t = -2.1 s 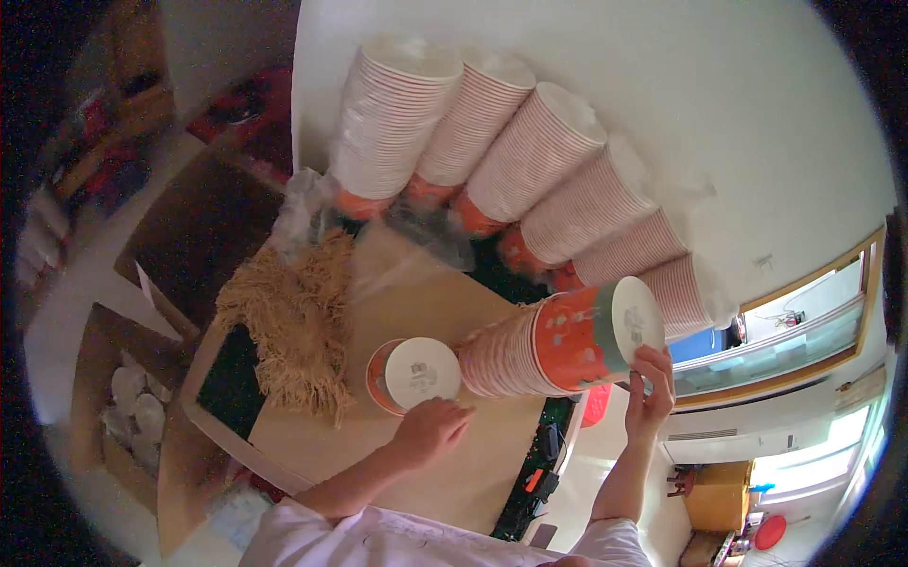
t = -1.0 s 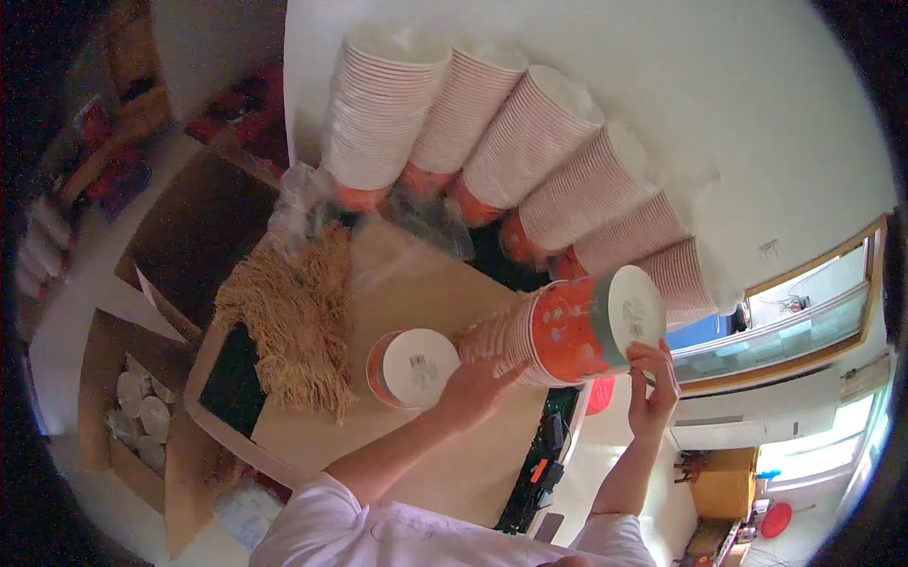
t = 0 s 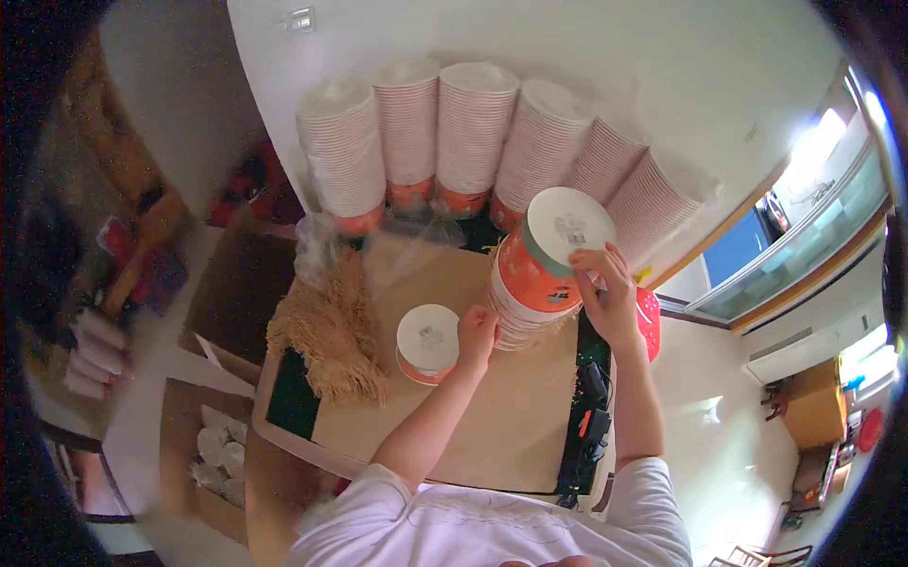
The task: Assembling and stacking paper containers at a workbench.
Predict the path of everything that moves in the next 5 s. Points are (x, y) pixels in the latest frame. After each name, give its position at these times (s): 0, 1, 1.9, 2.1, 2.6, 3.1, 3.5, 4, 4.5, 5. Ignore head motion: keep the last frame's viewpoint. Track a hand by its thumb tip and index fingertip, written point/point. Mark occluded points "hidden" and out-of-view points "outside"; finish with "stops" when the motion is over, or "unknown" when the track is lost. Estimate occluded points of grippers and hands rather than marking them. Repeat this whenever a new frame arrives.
short stack of orange paper buckets: (428, 344) (428, 344) (428, 344) (428, 344) (432, 341) (431, 338) (431, 347) (497, 395) (500, 411) (510, 427)
left hand: (498, 311)/(497, 318) (492, 312)/(489, 313) (394, 339)/(391, 332) (395, 346)/(389, 335) (395, 350)/(385, 345) (389, 344)/(392, 336) (370, 356)/(373, 350) (451, 415)/(448, 381) (456, 432)/(449, 399) (472, 446)/(464, 414)
right hand: (585, 271)/(583, 266) (582, 271)/(583, 269) (550, 338)/(552, 321) (543, 342)/(548, 323) (457, 359)/(460, 351) (467, 364)/(469, 358) (477, 362)/(470, 361) (469, 430)/(484, 426) (468, 447)/(478, 442) (490, 466)/(498, 459)

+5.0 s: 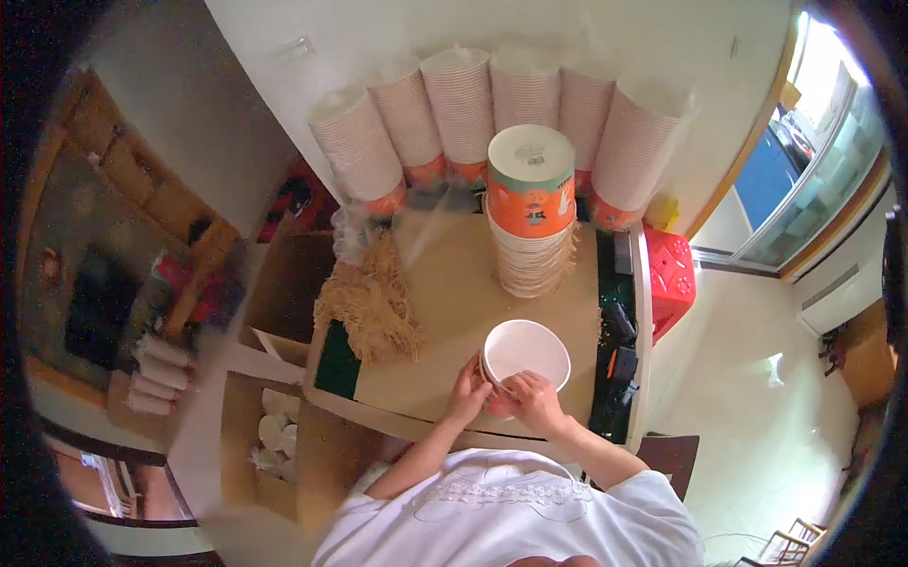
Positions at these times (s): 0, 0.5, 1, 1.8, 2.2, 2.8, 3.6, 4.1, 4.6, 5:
short stack of orange paper buckets: (524, 361) (520, 333) (433, 261) (449, 263) stops
single orange paper bucket with white inside: hidden (501, 388) (509, 349) (509, 349) (509, 349) (510, 345) (499, 386) (483, 387) stops
piece of tan twine: hidden hidden hidden (397, 341) (418, 380) (470, 379) (575, 371) (468, 396) (457, 397) (459, 378)
left hand: (491, 385)/(482, 354) (484, 378)/(480, 353) (449, 373)/(441, 359) (403, 345)/(400, 349) (414, 381)/(413, 381) (437, 429)/(435, 428) (486, 350)/(485, 350) (455, 379)/(464, 382) (451, 383)/(460, 385) (460, 376)/(465, 376)
right hand: (501, 397)/(508, 389) (523, 363)/(528, 360) (452, 288)/(450, 274) (462, 316)/(457, 308) (442, 380)/(442, 379) (486, 331)/(477, 340) (581, 374)/(571, 375) (477, 411)/(475, 406) (464, 416)/(462, 414) (463, 391)/(465, 384)

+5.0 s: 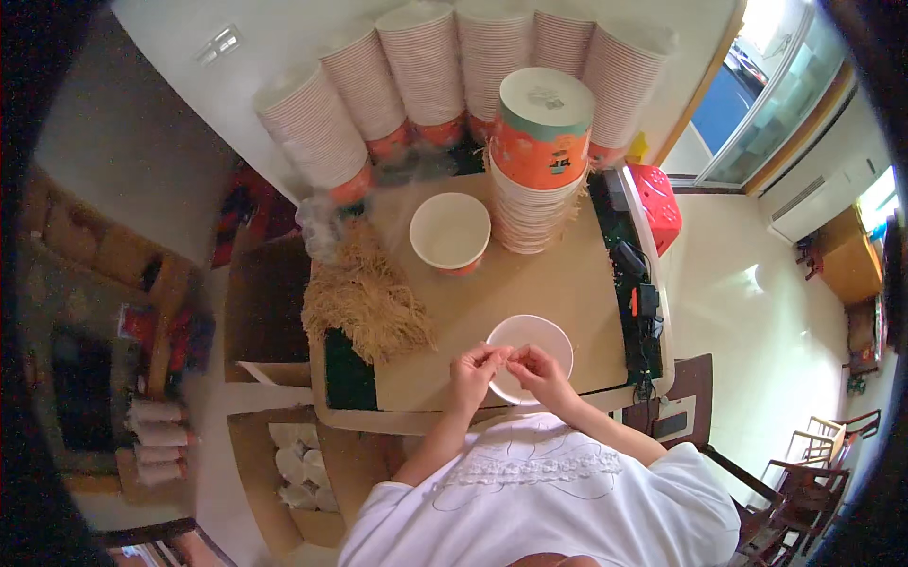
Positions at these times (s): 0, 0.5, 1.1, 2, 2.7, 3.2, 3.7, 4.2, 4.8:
single orange paper bucket with white inside: (529, 359) (524, 361) (528, 358) (540, 346) (541, 347) (542, 347) (536, 375) stops
piece of tan twine: (504, 356) (489, 334) (491, 334) (496, 341) (498, 343) (484, 366) (502, 339) (506, 331) (509, 327)
left hand: (504, 353)/(509, 351) (478, 335)/(480, 325) (480, 344)/(487, 332) (490, 345)/(490, 339) (493, 346)/(492, 340) (482, 348)/(486, 344) (496, 332)/(500, 333) (509, 333)/(510, 333) (509, 335)/(510, 334)
right hand: (512, 368)/(510, 360) (523, 351)/(526, 352) (502, 340)/(501, 336) (504, 342)/(503, 339) (504, 345)/(506, 341) (477, 399)/(472, 389) (502, 339)/(508, 334) (507, 324)/(508, 322) (507, 321)/(515, 324)

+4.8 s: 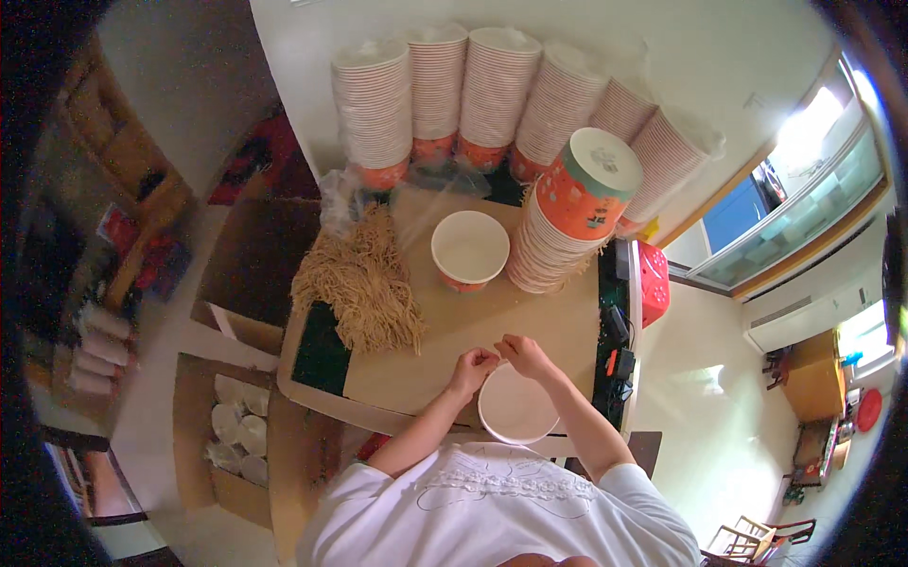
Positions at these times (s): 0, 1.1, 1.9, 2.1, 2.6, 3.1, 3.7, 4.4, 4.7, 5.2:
piece of tan twine: (498, 352) (497, 355) (490, 359) (491, 359) (489, 363) (486, 359) (489, 361) (484, 363) stops
left hand: (496, 359)/(497, 359) (493, 363)/(492, 364) (492, 371)/(494, 367) (493, 367)/(492, 363) (478, 357)/(485, 361) (481, 364)/(486, 363) (487, 364)/(487, 361) (481, 363)/(482, 362) (485, 365)/(485, 361) (474, 360)/(476, 360)
right hand: (499, 345)/(504, 351) (504, 351)/(503, 347) (502, 357)/(500, 355) (502, 357)/(501, 355) (497, 364)/(498, 361) stops

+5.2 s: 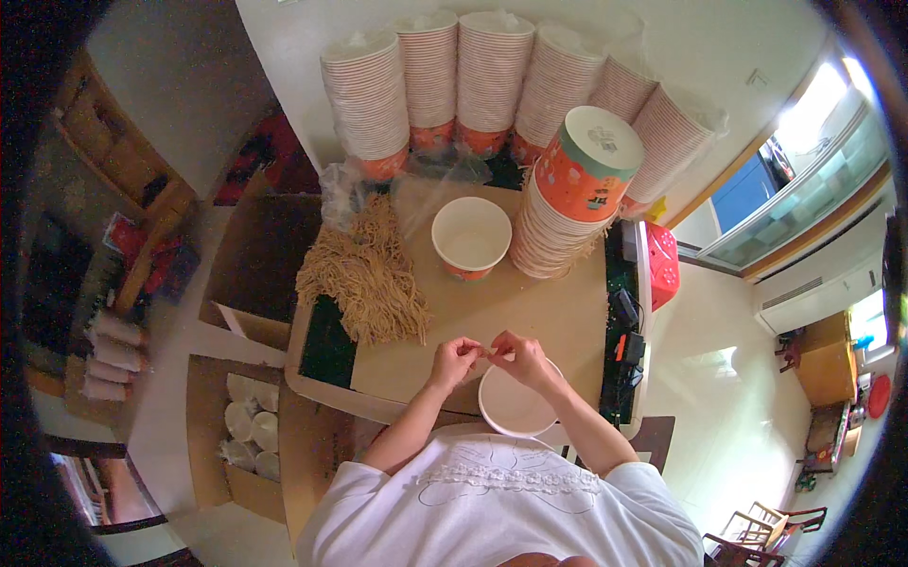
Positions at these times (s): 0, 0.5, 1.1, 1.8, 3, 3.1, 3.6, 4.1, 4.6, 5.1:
piece of tan twine: (487, 352) (487, 352) (490, 349) (490, 351) (498, 341) (499, 341) (504, 334) (505, 334) (499, 345) (501, 340)
left hand: (478, 349)/(481, 349) (477, 349)/(479, 348) (483, 351)/(487, 348) (484, 348)/(484, 348) (495, 336)/(496, 336) (494, 336)/(495, 337) (502, 331)/(499, 331) (500, 333)/(499, 331) (497, 340)/(498, 344) (499, 336)/(499, 341)
right hand: (496, 354)/(499, 348) (497, 355)/(499, 352) (498, 352)/(499, 350) (496, 353)/(500, 354) (508, 342)/(509, 341) (507, 343)/(509, 342) (511, 338)/(513, 338) (508, 339)/(509, 337) stops

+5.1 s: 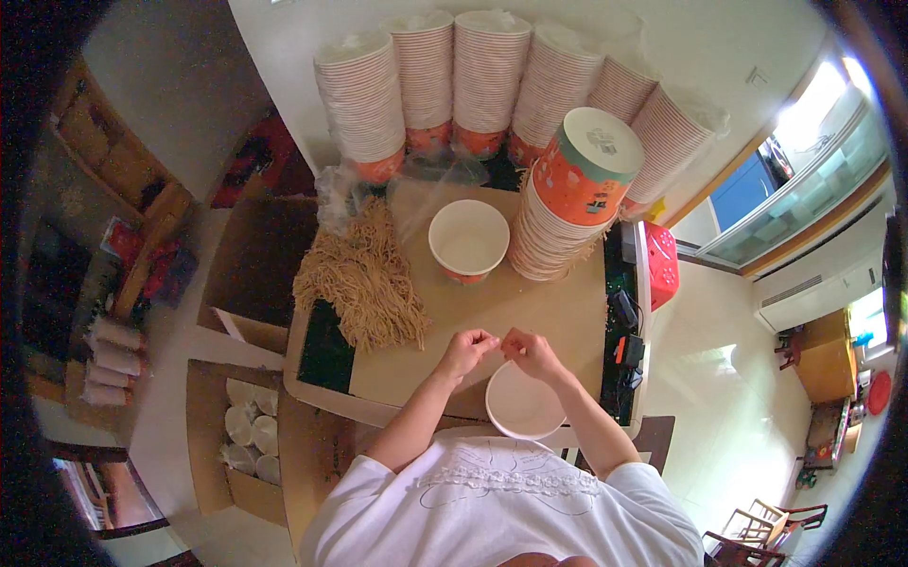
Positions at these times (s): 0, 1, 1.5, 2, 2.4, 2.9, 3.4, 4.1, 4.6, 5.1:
piece of tan twine: (499, 344) (500, 348) (497, 346) (494, 342) (491, 341) (488, 340) (466, 366) (475, 369) (479, 369) (459, 372)
left hand: (497, 340)/(497, 346) (499, 341)/(496, 346) (494, 338)/(491, 344) (489, 335)/(488, 342) (483, 331)/(482, 340) (482, 330)/(480, 337) (475, 334)/(471, 341) (484, 349)/(479, 352) (485, 354)/(480, 358) (461, 349)/(457, 353)

